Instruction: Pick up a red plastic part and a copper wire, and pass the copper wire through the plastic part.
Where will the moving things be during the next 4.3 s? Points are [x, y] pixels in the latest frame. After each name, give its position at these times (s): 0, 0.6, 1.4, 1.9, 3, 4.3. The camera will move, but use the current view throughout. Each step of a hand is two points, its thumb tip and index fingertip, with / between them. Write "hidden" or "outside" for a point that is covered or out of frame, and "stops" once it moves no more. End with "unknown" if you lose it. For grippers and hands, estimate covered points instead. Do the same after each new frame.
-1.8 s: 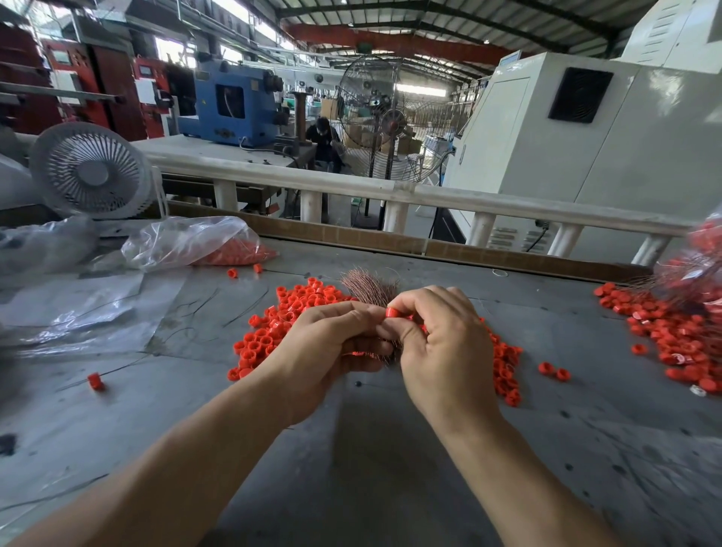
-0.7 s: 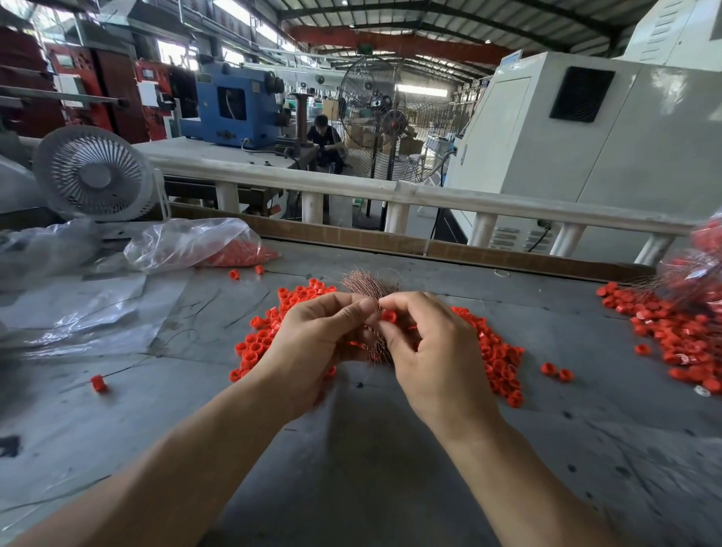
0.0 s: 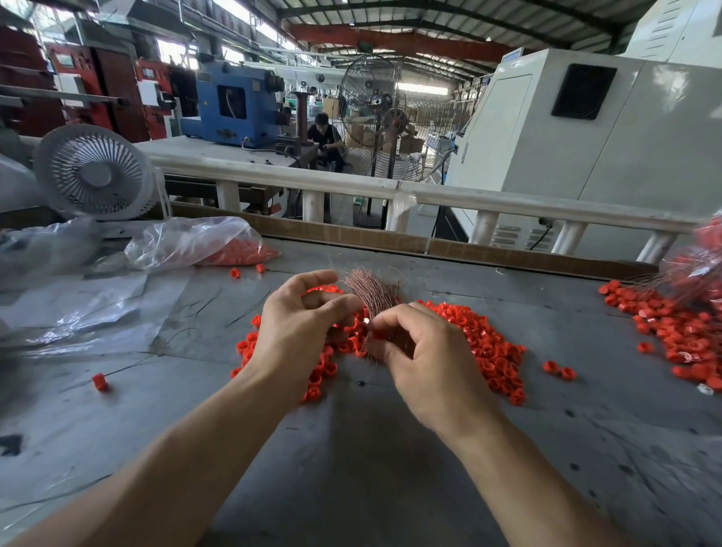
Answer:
left hand: [358, 298]/[340, 277] [343, 291]/[343, 293] [333, 285]/[331, 292] [339, 300]/[350, 292] [350, 327]/[355, 326] [360, 291]/[341, 319]
right hand: [370, 343]/[369, 329] [382, 341]/[379, 330] [379, 341]/[375, 332] [471, 306]/[473, 304] [414, 340]/[421, 341] [417, 305]/[409, 306]

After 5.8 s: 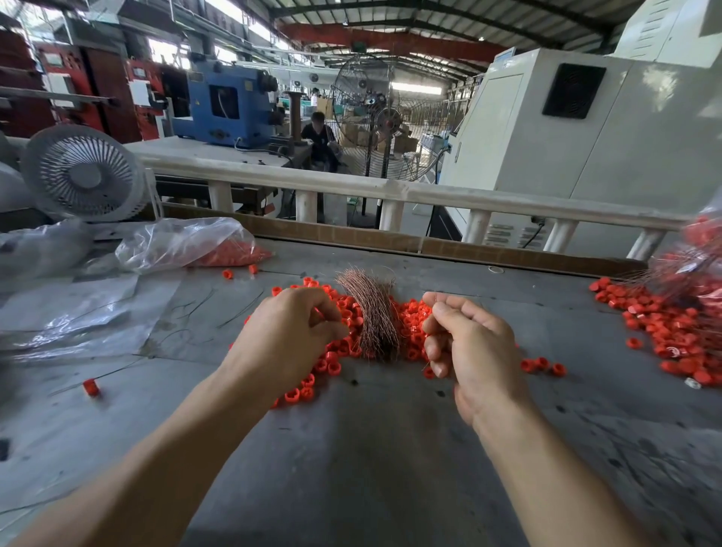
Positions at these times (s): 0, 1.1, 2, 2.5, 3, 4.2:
thin copper wire: [429, 307] [389, 311] [384, 320] [388, 321] [388, 323] [380, 334]
left hand: [345, 326]/[339, 326] [364, 318]/[371, 295] [367, 317]/[377, 302] [366, 314]/[380, 302] [368, 315]/[382, 300] [363, 308]/[373, 304]
right hand: [434, 308]/[422, 300] [395, 310]/[387, 308] [387, 317]/[384, 321] [391, 316]/[388, 324] [395, 314]/[386, 321] [441, 321]/[433, 322]

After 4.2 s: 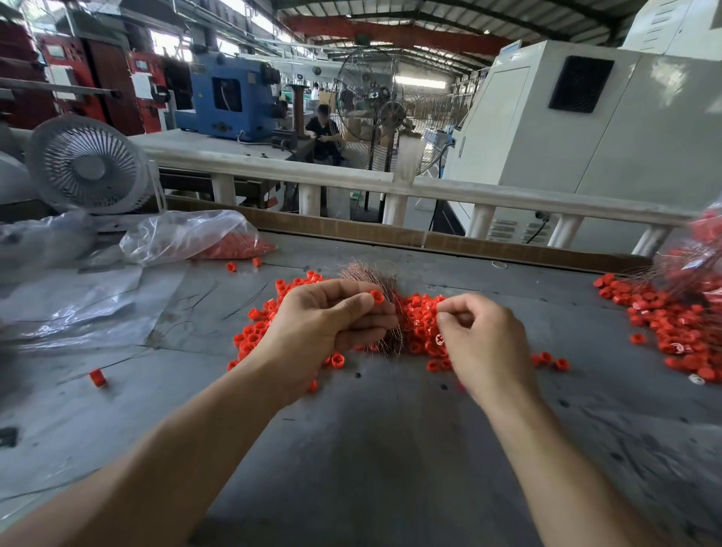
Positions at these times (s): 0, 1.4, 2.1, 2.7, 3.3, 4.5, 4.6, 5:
red plastic cap: [377, 297] [382, 304] [388, 308] [386, 304] stops
thin copper wire: [384, 327] [395, 342] [398, 350] [393, 346] hidden hidden hidden [374, 259]
small red plastic insert: hidden [425, 303] [389, 306] [385, 304] hidden hidden hidden hidden
left hand: [367, 300]/[377, 297] [375, 306]/[383, 302] [383, 308]/[395, 306] [377, 309]/[388, 306] [377, 305]/[390, 309] [372, 305]/[383, 299] [372, 306]/[382, 299] [371, 309]/[375, 299]
right hand: [445, 315]/[437, 315] [423, 309]/[428, 306] [391, 312]/[391, 307] [388, 312]/[382, 303] [389, 312]/[387, 301] [378, 313]/[377, 294] [379, 312]/[382, 293] [374, 313]/[376, 294]

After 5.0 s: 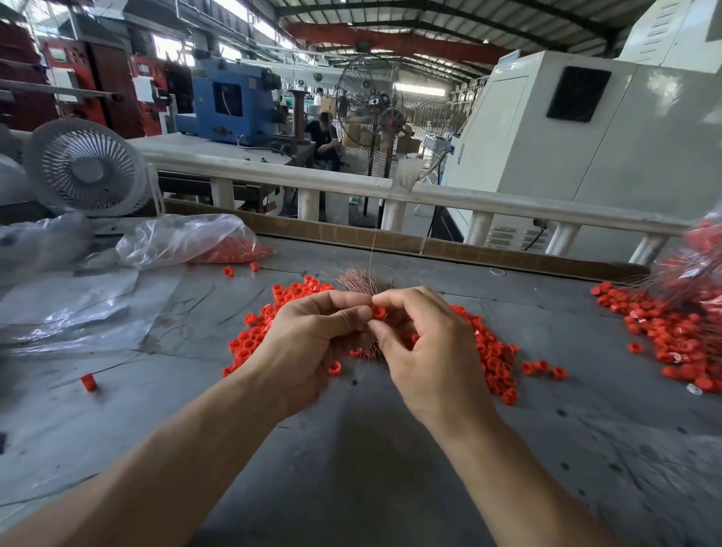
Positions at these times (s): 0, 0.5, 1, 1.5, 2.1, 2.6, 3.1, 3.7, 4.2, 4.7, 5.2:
red plastic cap: [379, 311] [382, 311] hidden hidden hidden hidden [525, 361] stops
thin copper wire: [371, 265] [361, 282] [345, 284] [361, 299] hidden hidden hidden hidden hidden hidden hidden
thin copper wire: hidden hidden hidden hidden hidden hidden hidden [377, 326] [387, 317] [380, 309] [371, 302]
left hand: [368, 316]/[372, 306] [367, 308]/[371, 304] [361, 301]/[364, 295] [352, 293]/[351, 289] [343, 304]/[356, 300] [340, 307]/[353, 307] [359, 329]/[363, 328] [380, 334]/[383, 331] [381, 318]/[382, 315] [379, 309]/[375, 308] [360, 289]/[353, 296]
right hand: [371, 320]/[373, 301] [382, 316]/[375, 296] [375, 319]/[368, 312] [376, 323]/[367, 316] [498, 327]/[497, 321] [535, 352]/[532, 344] [381, 347]/[394, 331] [383, 319]/[388, 324] [388, 316]/[369, 300] [380, 315]/[377, 314] [384, 314]/[379, 320]

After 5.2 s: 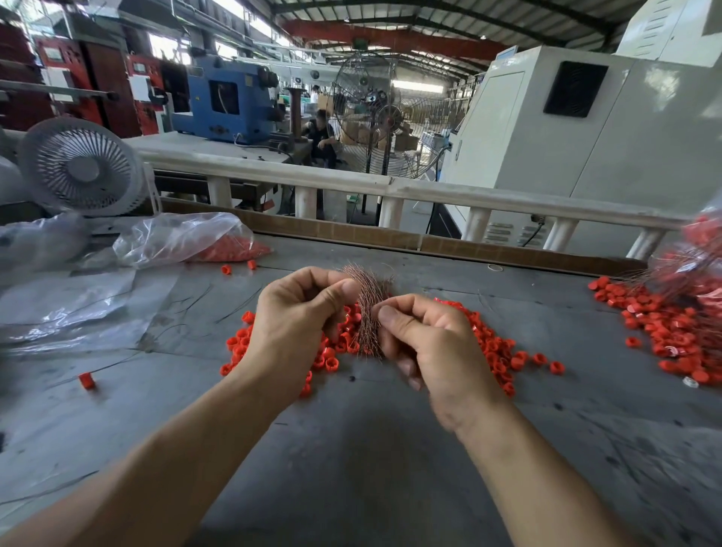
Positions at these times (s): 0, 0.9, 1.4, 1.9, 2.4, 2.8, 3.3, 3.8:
thin copper wire: [368, 298] [394, 349] [275, 264] [243, 293] [233, 308] stops
thin copper wire: hidden hidden hidden hidden hidden [393, 326] [380, 308] [376, 308]
left hand: [356, 285]/[350, 292] [388, 340]/[384, 355] [298, 275]/[302, 288] [269, 258]/[281, 269] [357, 296]/[359, 319] [363, 304]/[362, 328] [374, 322]/[382, 307] [367, 315]/[376, 306]
right hand: [381, 310]/[376, 317] [441, 285]/[432, 287] [407, 311]/[398, 310] [399, 325]/[392, 329] [386, 337]/[398, 336] [400, 323]/[405, 334] [385, 304]/[392, 313] [380, 315]/[375, 304]

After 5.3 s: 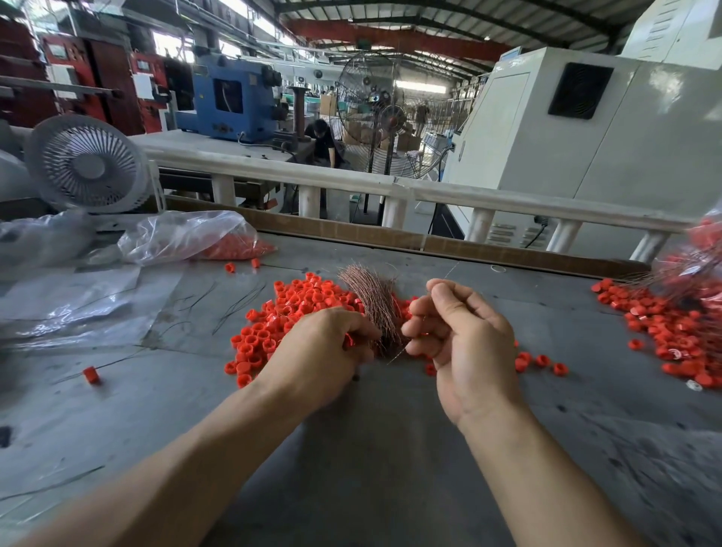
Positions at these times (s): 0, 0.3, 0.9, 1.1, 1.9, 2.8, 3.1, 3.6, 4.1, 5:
thin copper wire: [438, 286] [408, 304] [385, 318] [382, 310] [367, 301] [384, 320] [387, 310] [386, 309] [383, 312] [391, 309]
red plastic cap: hidden hidden hidden hidden hidden hidden [360, 303] [368, 301] [373, 303] [381, 303]
left hand: [368, 347]/[382, 330] [365, 330]/[376, 322] [380, 323]/[381, 318] [378, 313]/[374, 313] [339, 281]/[337, 285] [341, 324]/[342, 323] [360, 316]/[360, 293] [366, 315]/[373, 294] [371, 316]/[378, 295] [367, 311]/[380, 298]
right hand: [433, 289]/[425, 291] [414, 305]/[403, 306] [388, 320]/[374, 329] [383, 315]/[377, 320] [389, 319]/[387, 331] [387, 320]/[384, 331] [393, 310]/[386, 319] [392, 310]/[382, 318] [385, 312]/[380, 322] [394, 309]/[388, 320]

